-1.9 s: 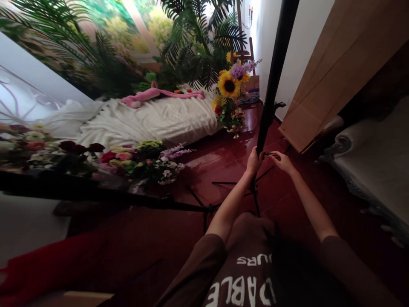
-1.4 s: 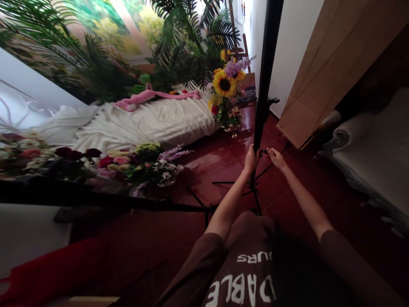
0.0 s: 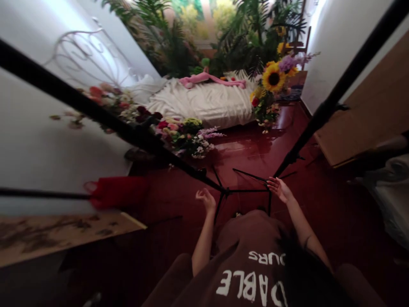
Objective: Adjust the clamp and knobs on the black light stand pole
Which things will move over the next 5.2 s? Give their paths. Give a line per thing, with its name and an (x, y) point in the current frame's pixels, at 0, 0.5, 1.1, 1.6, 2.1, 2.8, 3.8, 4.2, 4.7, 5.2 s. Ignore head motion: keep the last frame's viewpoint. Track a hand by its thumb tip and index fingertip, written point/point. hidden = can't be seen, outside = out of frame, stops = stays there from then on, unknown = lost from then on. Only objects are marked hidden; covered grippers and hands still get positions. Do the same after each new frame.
black light stand: (141, 138) (158, 138) (158, 134) (158, 134) (155, 135) (153, 136) (156, 145) (155, 146) stops
right hand: (276, 179)/(270, 178) (241, 179)/(235, 181) (204, 167)/(199, 178) (203, 169)/(200, 174) (190, 173)/(193, 167) (140, 156)/(141, 137) (200, 173)/(195, 169) (201, 179)/(195, 170) (198, 175)/(199, 167) (196, 167)/(203, 175)

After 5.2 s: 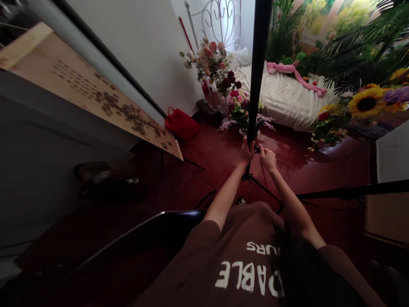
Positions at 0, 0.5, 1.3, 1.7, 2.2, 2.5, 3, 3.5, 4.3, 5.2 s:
black light stand: (355, 192) (355, 192) outside outside outside outside outside outside outside outside
black light stand: (253, 113) (252, 112) (305, 114) stops
left hand: (253, 142)/(251, 138) (252, 159)/(248, 155) (361, 195)/(361, 190) (360, 196)/(359, 192) (361, 197)/(359, 193) (361, 198)/(360, 191) (357, 197)/(360, 190) (357, 198)/(357, 191) (356, 198)/(356, 191) (349, 197)/(349, 191)
right hand: (260, 145)/(258, 154) (286, 178)/(280, 180) (368, 202)/(359, 203) (363, 205)/(364, 205) outside outside (382, 189)/outside (366, 211)/(367, 207) (367, 205)/(350, 206) (355, 207)/(363, 207)

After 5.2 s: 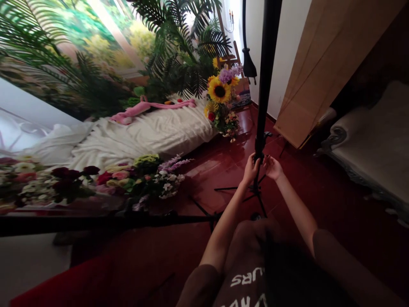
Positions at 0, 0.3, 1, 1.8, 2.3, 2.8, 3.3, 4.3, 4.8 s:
black light stand: (261, 121) (259, 153) stops
black light stand: (93, 223) (93, 223) outside (14, 246) (4, 256) outside outside (56, 217) (64, 213)
left hand: (259, 160)/(257, 155) (206, 206)/(202, 208) (154, 219)/(154, 214) (154, 216)/(152, 214) (154, 217)/(152, 213) (154, 218)/(150, 213) stops
right hand: (268, 159)/(268, 156) (258, 175)/(254, 171) (202, 208)/(200, 209) (171, 211)/(169, 217) (157, 232)/(152, 220) (119, 235)/(124, 226) (66, 237)/(68, 227) (168, 213)/(170, 217) (169, 218)/(171, 212)

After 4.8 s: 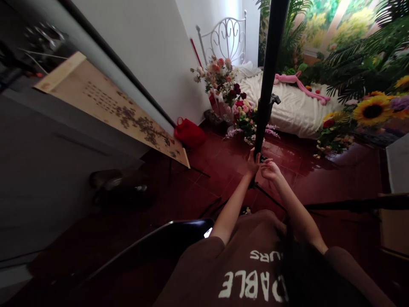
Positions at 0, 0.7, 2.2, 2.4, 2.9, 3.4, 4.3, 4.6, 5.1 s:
black light stand: (364, 205) (364, 205) outside outside outside outside (373, 203) stops
black light stand: (263, 115) (258, 125) (258, 125) (258, 125) (258, 125) (258, 125) (258, 125) (258, 125) (259, 114)
left hand: (259, 153)/(258, 148) (302, 183)/(302, 178) (369, 210)/(372, 204) (373, 210)/(372, 204) (370, 209)/(369, 204) (372, 210)/(369, 205) (316, 198)/(314, 198) unknown
right hand: (264, 161)/(270, 161) (331, 218)/(332, 219) (389, 200)/(392, 200) outside outside/(406, 208) (388, 217)/(367, 223) (347, 222)/(356, 222) (312, 203)/(314, 198) (271, 164)/(264, 165)

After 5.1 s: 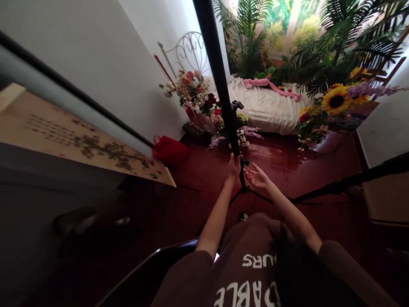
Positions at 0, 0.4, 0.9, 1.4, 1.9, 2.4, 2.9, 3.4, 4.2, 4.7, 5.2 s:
black light stand: (351, 181) (351, 181) (351, 181) (351, 181) (351, 181) (351, 181) (351, 181) (351, 181) (405, 158) stops
black light stand: (229, 119) (228, 119) (229, 119) (225, 121) (228, 123) (230, 125) (230, 125) stops
left hand: (239, 155)/(239, 154) (239, 156)/(239, 152) (239, 155)/(238, 152) (242, 156)/(237, 150) (242, 158)/(236, 151) (237, 157)/(238, 154) (237, 156)/(237, 153) (241, 169)/(237, 164) (348, 190)/(346, 180) stops
right hand: (252, 165)/(246, 167) (244, 162)/(247, 163) (233, 136)/(240, 113) (226, 134)/(229, 115) (230, 149)/(234, 134) (245, 164)/(247, 163) (245, 162)/(249, 164) (263, 174)/(263, 173) (361, 195)/(349, 197) (351, 194)/(351, 195) (374, 187)/(401, 179)

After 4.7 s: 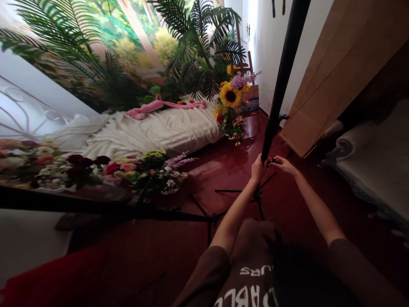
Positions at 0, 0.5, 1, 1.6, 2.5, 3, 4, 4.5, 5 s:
black light stand: (273, 122) (274, 123) (273, 125) (271, 130) (271, 131) (258, 163) stops
black light stand: (93, 206) (93, 206) (93, 206) (93, 206) (93, 206) (93, 206) (78, 200) (72, 205) (78, 196)
left hand: (268, 159)/(266, 156) (268, 160)/(266, 156) (270, 160)/(263, 151) (268, 160)/(264, 153) (269, 160)/(265, 155) (221, 194)/(220, 194) (160, 214)/(158, 210) (158, 215)/(156, 211) (164, 212)/(159, 208)
right hand: (270, 164)/(273, 163) (273, 153)/(280, 138) (264, 137)/(271, 123) (272, 158)/(276, 144) (273, 159)/(276, 165) (255, 179)/(251, 180) (171, 207)/(177, 210) (169, 219)/(169, 216) (130, 221)/(146, 219)

